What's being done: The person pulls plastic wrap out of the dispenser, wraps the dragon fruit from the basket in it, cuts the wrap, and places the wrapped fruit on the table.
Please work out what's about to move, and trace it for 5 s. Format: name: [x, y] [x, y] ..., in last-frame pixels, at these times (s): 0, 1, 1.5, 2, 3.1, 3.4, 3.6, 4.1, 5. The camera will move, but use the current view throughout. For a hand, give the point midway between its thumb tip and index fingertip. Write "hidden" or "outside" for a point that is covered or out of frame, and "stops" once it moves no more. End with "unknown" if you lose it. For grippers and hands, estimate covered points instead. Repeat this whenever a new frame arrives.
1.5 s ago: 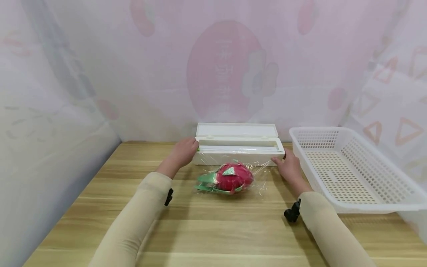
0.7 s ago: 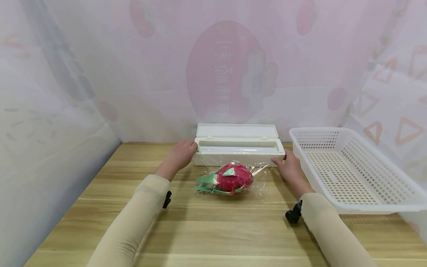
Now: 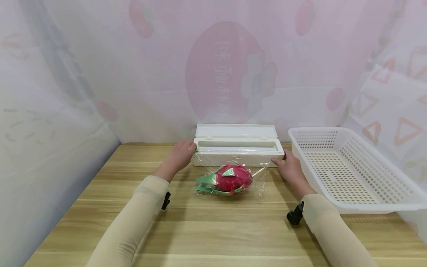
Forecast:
left hand: [187, 149] [191, 150] [197, 153] [199, 153] [199, 156] [198, 158] [198, 159] [197, 163] [199, 173]
right hand: [271, 154] [270, 154] [265, 151] [258, 154] [261, 156] [262, 158] [263, 159] [265, 163] [261, 177]

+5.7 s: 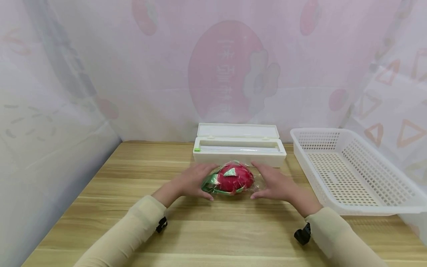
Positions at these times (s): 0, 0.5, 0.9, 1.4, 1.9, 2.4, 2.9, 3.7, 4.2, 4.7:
left hand: [210, 181] [206, 181] [205, 180] [200, 178] [200, 177] [202, 174] stops

